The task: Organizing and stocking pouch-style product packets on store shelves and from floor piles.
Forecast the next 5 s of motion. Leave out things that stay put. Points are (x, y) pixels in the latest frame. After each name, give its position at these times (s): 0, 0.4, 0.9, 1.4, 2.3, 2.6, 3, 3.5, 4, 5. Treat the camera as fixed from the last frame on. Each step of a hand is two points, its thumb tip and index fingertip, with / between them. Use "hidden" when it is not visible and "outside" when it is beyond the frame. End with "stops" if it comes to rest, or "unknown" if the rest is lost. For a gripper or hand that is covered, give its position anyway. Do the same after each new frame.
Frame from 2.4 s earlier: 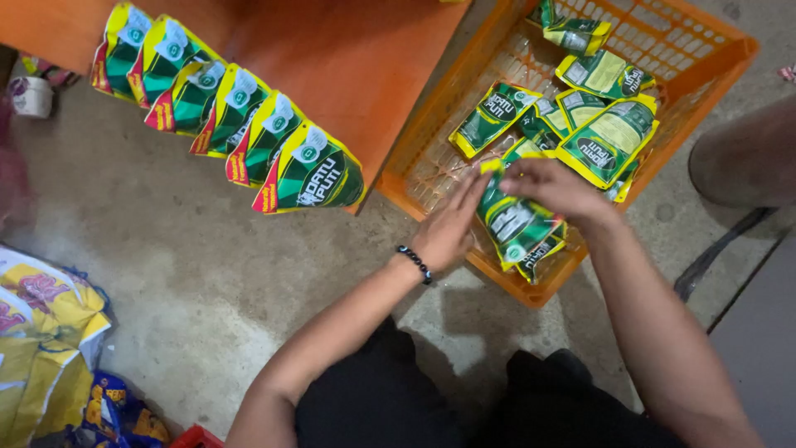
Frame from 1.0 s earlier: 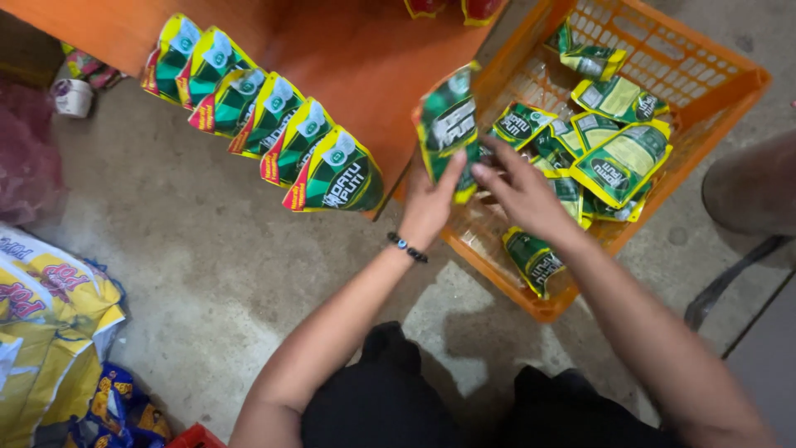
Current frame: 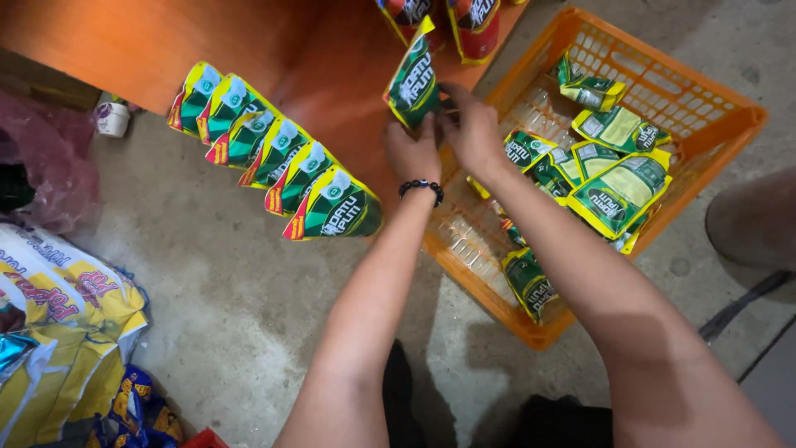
green Datu Puti pouch: (414, 82) (389, 73) (377, 69) (378, 67) (369, 47) (363, 48) (360, 43) (381, 61) stops
green Datu Puti pouch: (619, 194) (619, 194) (619, 194) (619, 194) (619, 194) (619, 194) (619, 194) (619, 194) (612, 199) (562, 162)
left hand: (430, 115)/(408, 109) (405, 104)/(391, 106) (396, 101)/(374, 96) (394, 102)/(373, 96) (383, 79)/(377, 78) (377, 75)/(365, 69) (377, 73)/(356, 71) (451, 83)/(419, 55) (503, 212)/(503, 196) (533, 190)/(528, 125)
right hand: (442, 115)/(441, 83) (429, 112)/(418, 78) (418, 111)/(406, 75) (416, 107)/(404, 74) (414, 103)/(404, 67) (418, 107)/(403, 67) (442, 105)/(422, 65) (524, 115)/(520, 95) (601, 188)/(606, 171) (608, 150)/(614, 132)

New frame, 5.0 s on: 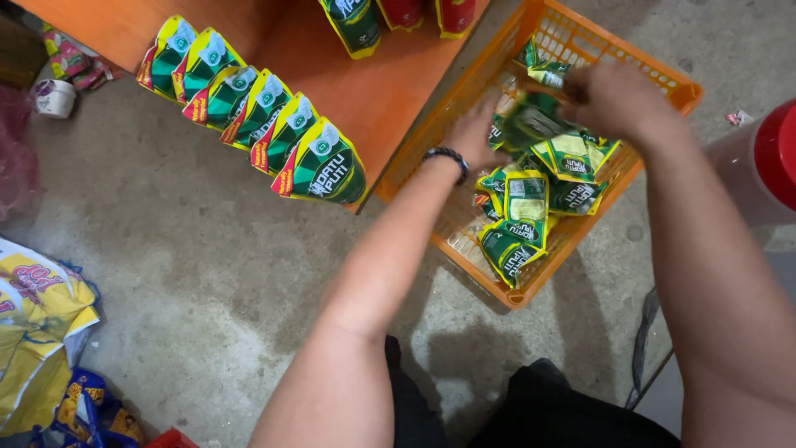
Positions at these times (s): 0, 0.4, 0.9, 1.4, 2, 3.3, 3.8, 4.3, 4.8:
green Datu Puti pouch: (535, 121) (538, 99) (529, 123) (509, 121) (513, 105) (391, 45) (379, 31) (376, 23) (371, 13)
left hand: (502, 158)/(496, 94) (522, 135)/(514, 109) (521, 123)/(509, 122) (498, 102)/(509, 116) (480, 98)/(510, 125) (394, 70)/(372, 51) (384, 73)/(366, 68) (368, 62)/(363, 52) (357, 48)/(357, 45)
right hand: (572, 113)/(576, 96) (565, 63)/(568, 57) (553, 91)/(553, 88) (512, 101)/(510, 102) (541, 87)/(528, 77) (408, 75)/(413, 22) (402, 85)/(402, 44) (406, 75)/(400, 29) (403, 72)/(397, 21)

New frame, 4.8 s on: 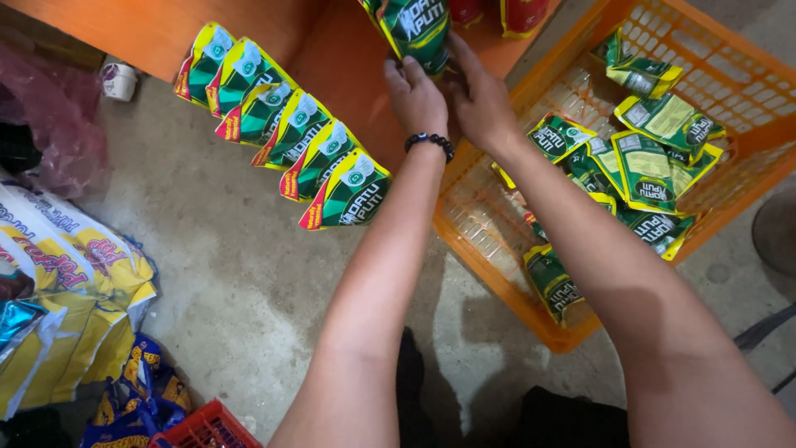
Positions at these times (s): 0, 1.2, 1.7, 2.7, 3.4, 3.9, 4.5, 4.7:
green Datu Puti pouch: (418, 27) (425, 42) (440, 63) stops
green Datu Puti pouch: (586, 243) (586, 243) (586, 243) (601, 223) (598, 168) (597, 170) (566, 165) (559, 161)
left hand: (405, 56)/(407, 50) (444, 69)/(415, 55) (568, 187)/(562, 174) (582, 251)/(597, 242) (578, 106)/(561, 105) (549, 97)/(557, 107) (545, 106)/(553, 110) (539, 107)/(548, 117)
right hand: (454, 85)/(451, 28) (459, 85)/(456, 34) (609, 158)/(604, 154) (617, 204)/(602, 183) (599, 164)/(599, 135) (602, 157)/(595, 130) (578, 190)/(580, 127) (557, 174)/(575, 128)

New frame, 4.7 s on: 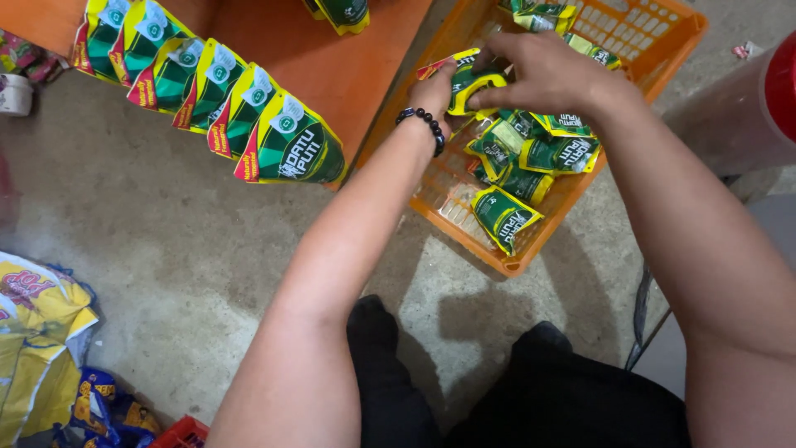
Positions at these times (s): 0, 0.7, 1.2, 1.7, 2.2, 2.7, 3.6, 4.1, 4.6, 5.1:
green Datu Puti pouch: (470, 82) (470, 74) (468, 69) (468, 67) (492, 41) (477, 40) (494, 15) outside outside outside
left hand: (451, 57)/(462, 67) (449, 47)/(462, 59) (447, 43)/(463, 57) (450, 41)/(465, 55) (493, 24)/(484, 15) (457, 21)/(466, 37) (466, 27)/(477, 32) (377, 29)/(385, 21) (360, 21)/(346, 6) (371, 35)/(358, 25)
right hand: (474, 107)/(484, 62) (498, 67)/(475, 50) (481, 83)/(496, 54) (494, 71)/(489, 49) (511, 64)/(499, 28) (492, 99)/(489, 79) (537, 81)/(573, 22) (407, 65)/(415, 12) (384, 42)/outside (388, 29)/outside

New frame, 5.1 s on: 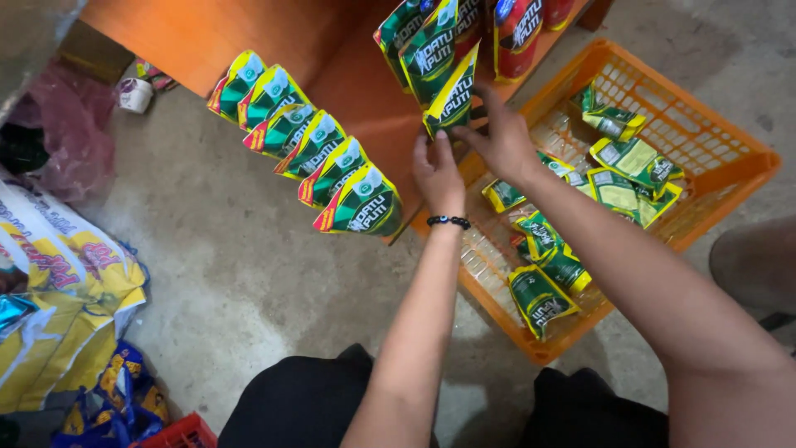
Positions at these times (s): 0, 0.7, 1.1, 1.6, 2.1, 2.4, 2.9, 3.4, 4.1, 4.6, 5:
green Datu Puti pouch: (453, 95) (464, 72) (463, 67) (461, 68) (459, 72) (465, 97) stops
green Datu Puti pouch: (507, 193) (507, 193) (507, 193) (507, 193) (507, 193) (507, 193) (507, 193) (507, 193) (525, 176) (530, 181) (523, 188)
left hand: (441, 133)/(433, 122) (451, 110)/(441, 103) (454, 107)/(440, 101) (457, 106)/(450, 93) (464, 109)/(439, 92) (462, 151)/(437, 134) (533, 243)/(535, 234) (543, 248)/(544, 239) (495, 194)/(497, 191) (506, 194)/(507, 180) (506, 193)/(511, 180)
right hand: (455, 133)/(470, 86) (466, 106)/(482, 59) (467, 113)/(480, 70) (469, 113)/(481, 80) (472, 113)/(480, 82) (507, 123)/(507, 114) (592, 167)/(588, 149) (585, 241)/(601, 200) (524, 211)/(522, 180) (543, 163)/(544, 155) (528, 170)/(529, 163)

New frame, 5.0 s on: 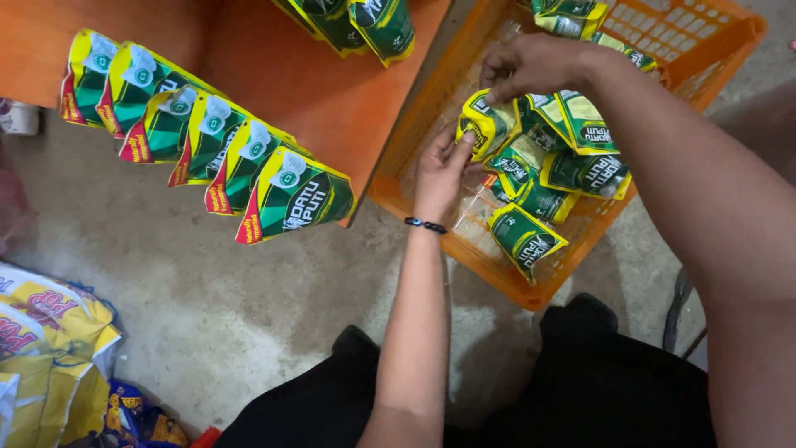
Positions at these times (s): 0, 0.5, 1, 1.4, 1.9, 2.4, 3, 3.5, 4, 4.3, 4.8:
green Datu Puti pouch: (488, 124) (470, 136) (473, 134) (469, 136) (471, 151) (485, 154) (483, 161) (494, 144) (481, 150) (475, 161) (364, 108)
left hand: (469, 137)/(471, 120) (460, 140)/(469, 144) (464, 135)/(457, 119) (458, 143)/(459, 137) (456, 156)/(453, 144) (467, 158)/(467, 148) (463, 144)/(490, 138) (487, 139)/(485, 117) (490, 150)/(487, 121) (472, 169)/(489, 140) (402, 152)/(387, 133)
right hand: (489, 103)/(488, 94) (471, 135)/(458, 108) (478, 122)/(443, 100) (481, 131)/(484, 132) (481, 139)/(486, 134) (491, 148)/(496, 129) (501, 183)/(505, 156) (493, 97)/(532, 88) (397, 115)/(429, 89) (441, 135)/(464, 103) (345, 103)/(338, 67)

